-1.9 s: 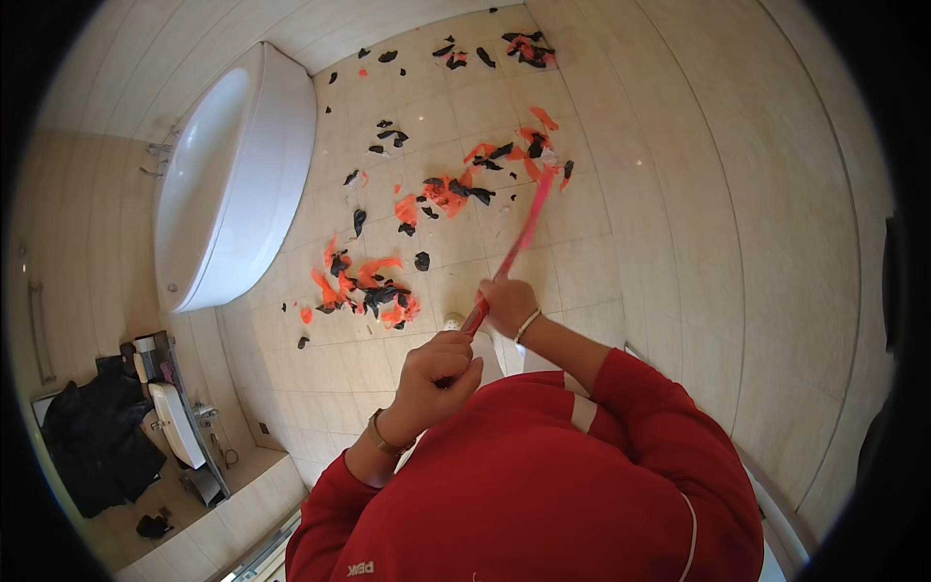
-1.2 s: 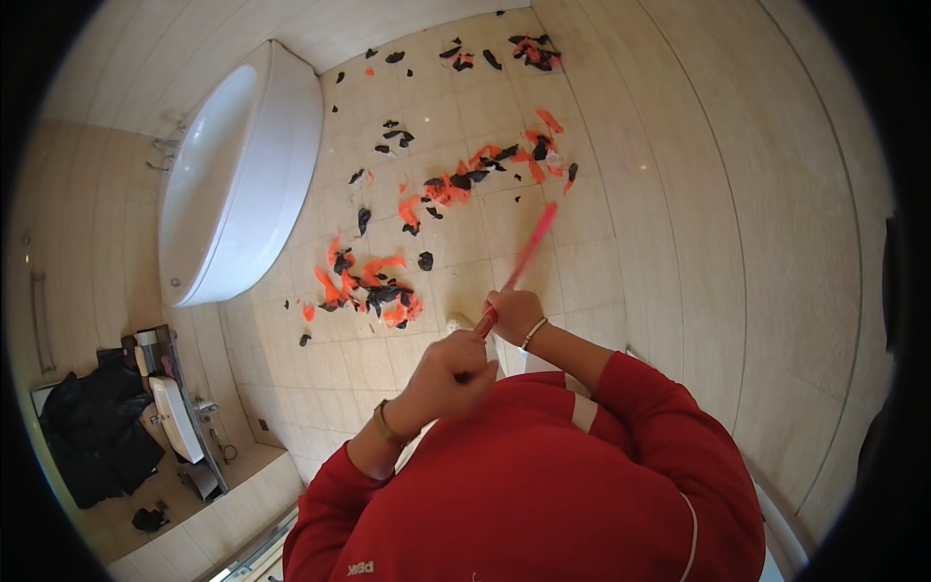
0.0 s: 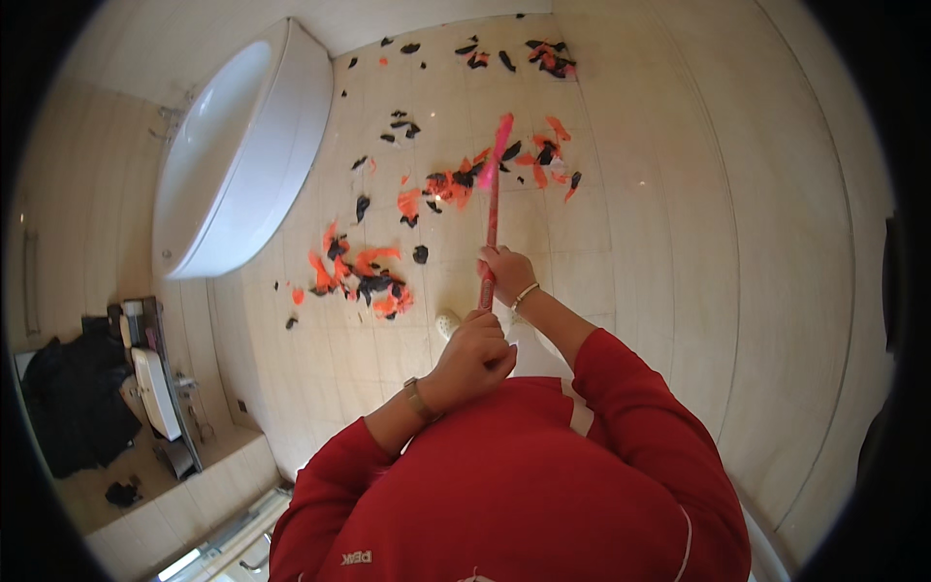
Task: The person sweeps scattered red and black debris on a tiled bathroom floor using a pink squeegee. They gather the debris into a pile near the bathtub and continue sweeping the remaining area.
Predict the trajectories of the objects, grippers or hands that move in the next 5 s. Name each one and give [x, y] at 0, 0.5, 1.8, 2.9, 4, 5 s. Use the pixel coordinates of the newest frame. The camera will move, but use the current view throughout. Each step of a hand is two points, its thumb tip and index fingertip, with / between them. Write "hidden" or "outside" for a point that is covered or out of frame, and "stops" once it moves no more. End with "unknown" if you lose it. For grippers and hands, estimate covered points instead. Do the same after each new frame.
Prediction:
pink broom with red handle: [493, 215] [437, 306] [393, 241] [328, 299] [326, 274] [310, 300]
red and black scraps: [429, 204] [429, 204] [429, 204] [309, 253] [287, 230] [282, 235]
left hand: [513, 349]/[488, 361] [463, 396]/[440, 407] [402, 371]/[380, 400] [391, 273]/[388, 278] [407, 262]/[401, 265] [384, 287]/[380, 283]
right hand: [482, 264]/[485, 259] [448, 357]/[447, 351] [411, 324]/[394, 293] [335, 307]/[330, 298] [342, 270]/[336, 265] [341, 281]/[331, 270]

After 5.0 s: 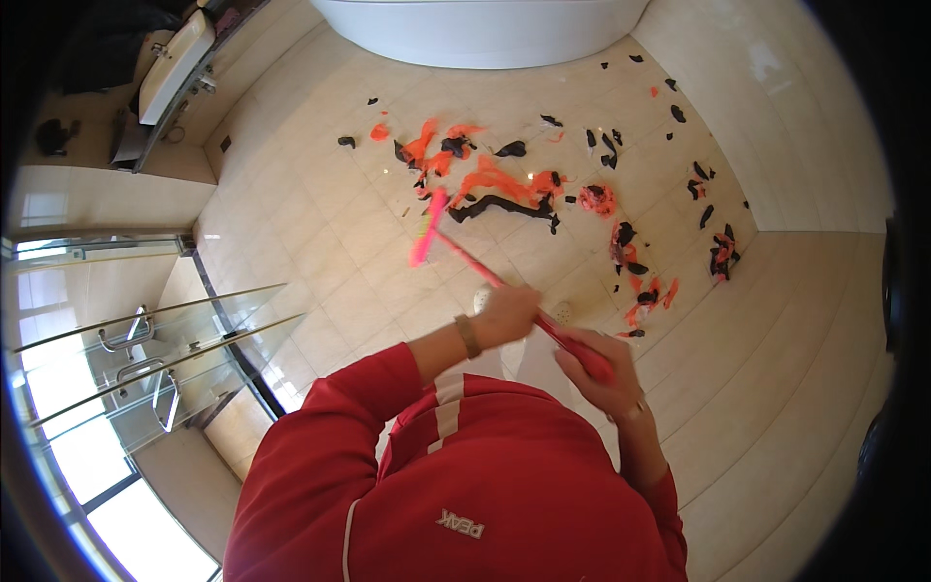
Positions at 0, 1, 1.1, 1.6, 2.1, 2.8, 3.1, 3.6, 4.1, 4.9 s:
pink broom with red handle: [470, 260] [439, 266] [448, 266] [548, 257] [532, 258] [411, 229] [462, 185] [544, 90] [346, 116] [336, 72]
red and black scraps: [531, 189] [531, 189] [531, 189] [569, 186] [563, 177] [563, 177] [563, 177] [603, 160] [601, 177] [601, 177]
left hand: [524, 318]/[525, 311] [501, 310]/[497, 305] [508, 312]/[506, 307] [578, 319]/[570, 314] [570, 309]/[562, 305] [462, 262]/[457, 261] [510, 232]/[506, 228] [587, 159]/[576, 156] [398, 154]/[399, 151] [390, 113]/[390, 109]
right hand: [562, 356]/[563, 331] [521, 333]/[521, 317] [524, 334]/[523, 319] [575, 365]/[579, 346] [568, 338]/[571, 320] [480, 277]/[474, 248] [531, 212]/[526, 194] [606, 132]/[604, 107] [403, 119]/[402, 106] [355, 76]/[353, 61]

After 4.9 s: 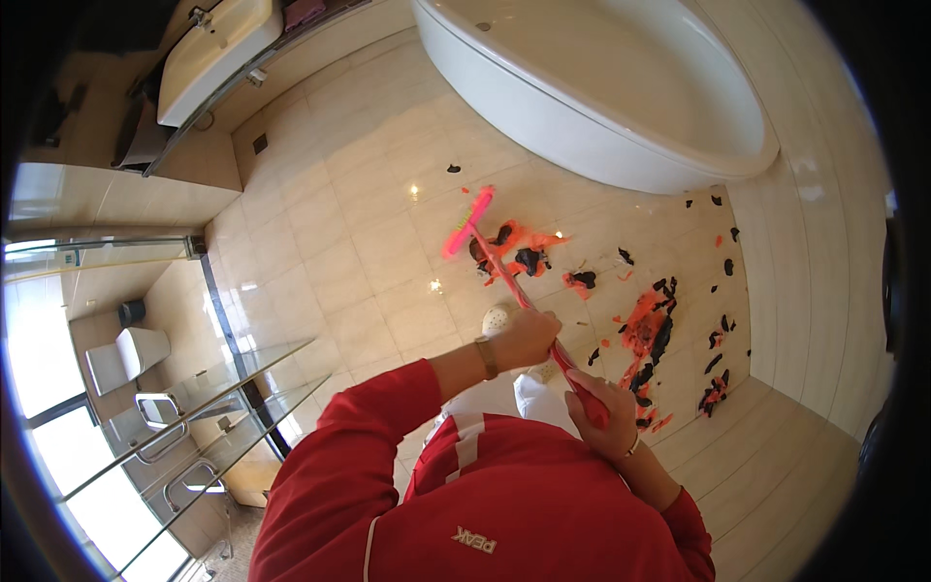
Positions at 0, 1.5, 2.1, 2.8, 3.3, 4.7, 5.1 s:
pink broom with red handle: [502, 269] [591, 299] [563, 340] [598, 358] [653, 386] [698, 433] [699, 391]
red and black scraps: [646, 326] [646, 326] [646, 326] [646, 326] [720, 390] [727, 415] [666, 330]
left hand: [545, 343]/[545, 335] [606, 360]/[602, 355] [572, 379]/[568, 377] [593, 391]/[591, 386] [635, 417]/[631, 412] [659, 463]/[661, 455] [661, 419]/[661, 410]
right hand: [571, 397]/[575, 370] [633, 412]/[640, 396] [603, 432]/[606, 417] [632, 441]/[635, 427] [663, 475]/[669, 462] [654, 498]/[664, 490] [685, 475]/[698, 466]

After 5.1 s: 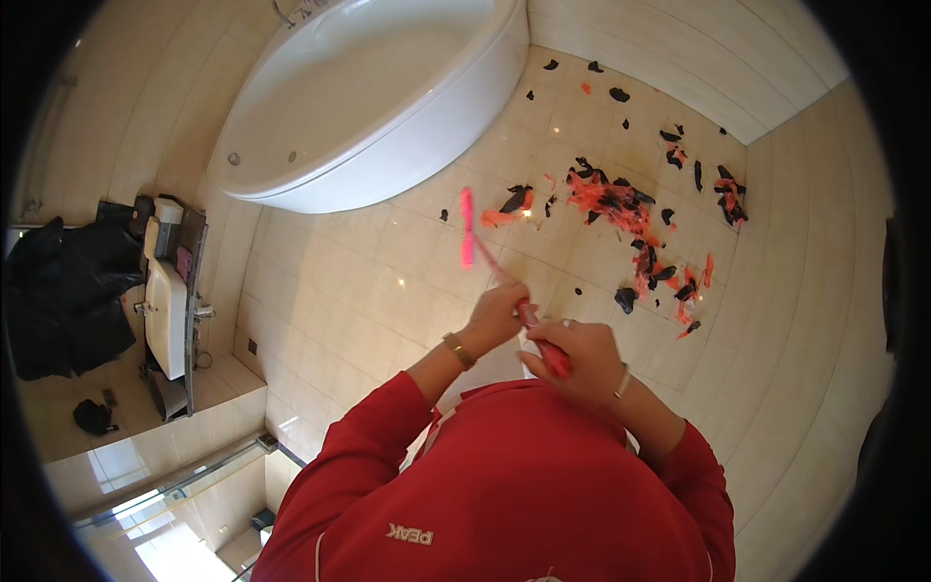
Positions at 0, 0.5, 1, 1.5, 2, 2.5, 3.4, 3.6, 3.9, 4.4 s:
pink broom with red handle: [493, 263] [419, 218] [451, 160] [478, 139] [473, 181] [573, 172] [588, 170] [523, 178] [531, 195] [570, 166]
red and black scraps: [614, 202] [614, 202] [614, 202] [614, 202] [614, 202] [615, 182] [630, 187] stops
left hand: [533, 310]/[522, 303] [469, 243]/[462, 243] [499, 211]/[486, 213] [530, 183]/[521, 184] [521, 234]/[511, 233] [607, 247]/[593, 246] [614, 233]/[599, 231] [562, 239]/[550, 241] [570, 261]/[560, 260] [597, 237]/[583, 237]
right hand: [529, 358]/[536, 336] [466, 242]/[467, 230] [487, 201]/[485, 184] [528, 162]/[529, 154] [532, 217]/[533, 205] [594, 261]/[596, 237] [595, 250]/[596, 226] [574, 247]/[574, 228] [580, 256]/[580, 237] [591, 249]/[591, 223]

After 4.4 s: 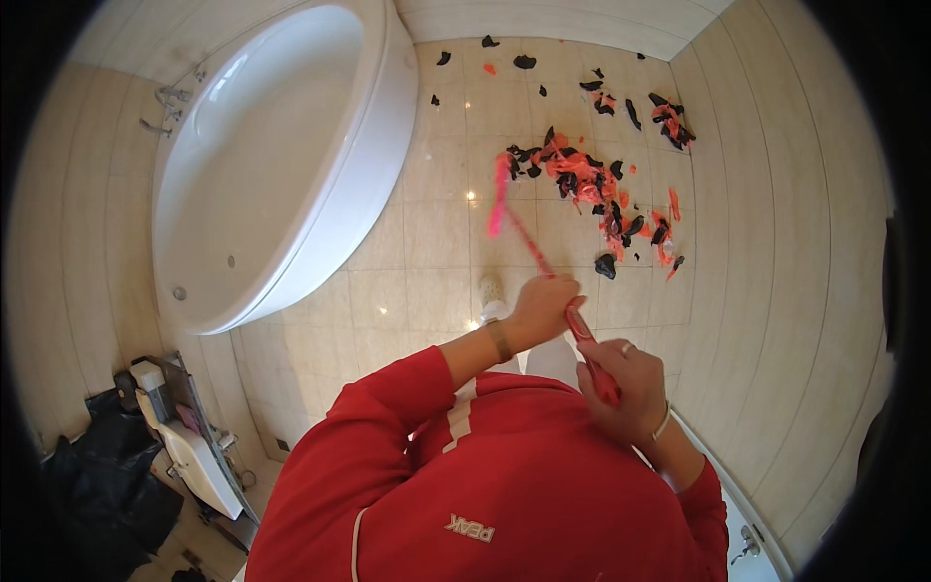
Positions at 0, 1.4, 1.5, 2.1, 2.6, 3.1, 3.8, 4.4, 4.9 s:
pink broom with red handle: [534, 247] [490, 262] [518, 246] [483, 272] [636, 235] [605, 278] [631, 272] [702, 224] [487, 191]
red and black scraps: [585, 178] [585, 178] [585, 178] [585, 178] [620, 184] [640, 180] [640, 180] [687, 184] [646, 127]
left hand: [579, 298]/[565, 303] [552, 294]/[539, 298] [565, 284]/[551, 287] [528, 300]/[516, 301] [650, 289]/[639, 285] [633, 316]/[633, 312] [658, 321]/[643, 323] [694, 272]/[690, 265] [528, 220]/[520, 222]
right hand: [587, 370]/[582, 351] [560, 337]/[556, 321] [563, 336]/[560, 321] [551, 325]/[547, 312] [660, 361]/[662, 343] [681, 346]/[675, 333] [707, 354]/[698, 344] [736, 331]/[741, 310] [569, 223]/[562, 211]

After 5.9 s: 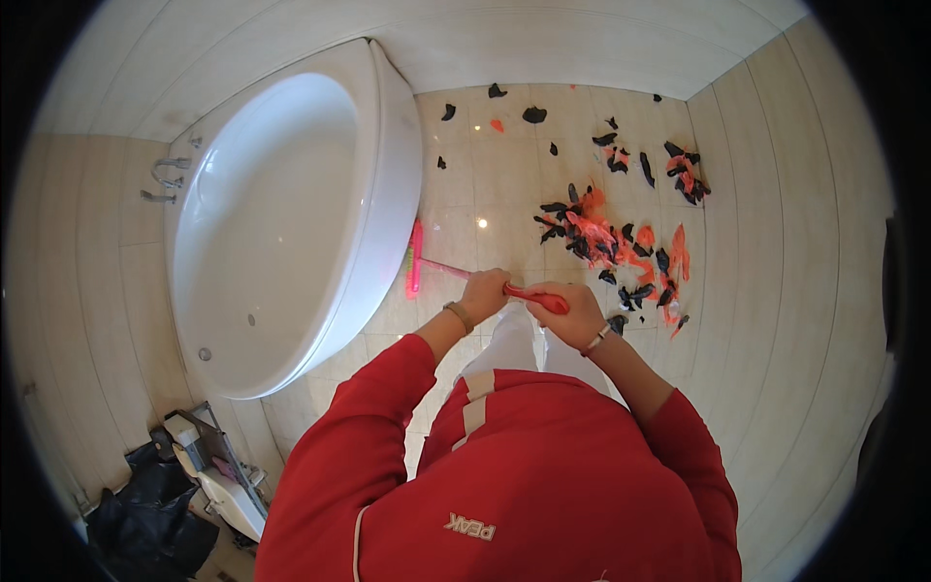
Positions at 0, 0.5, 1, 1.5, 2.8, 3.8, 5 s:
pink broom with red handle: [451, 271] [522, 257] [517, 253] [525, 258] [600, 253] [503, 199] [492, 65]
red and black scraps: [604, 240] [604, 240] [604, 240] [604, 240] [677, 260] [670, 248] [670, 248]
left hand: [510, 290]/[504, 289] [563, 306]/[559, 303] [567, 290]/[561, 291] [572, 298]/[558, 298] [616, 307]/[600, 306] [550, 239]/[534, 240] [539, 111]/[528, 111]
right hand: [533, 307]/[531, 296] [578, 345]/[579, 327] [582, 326]/[580, 306] [597, 335]/[597, 316] [596, 372]/[599, 353] [549, 276]/[545, 256] [568, 75]/[562, 65]

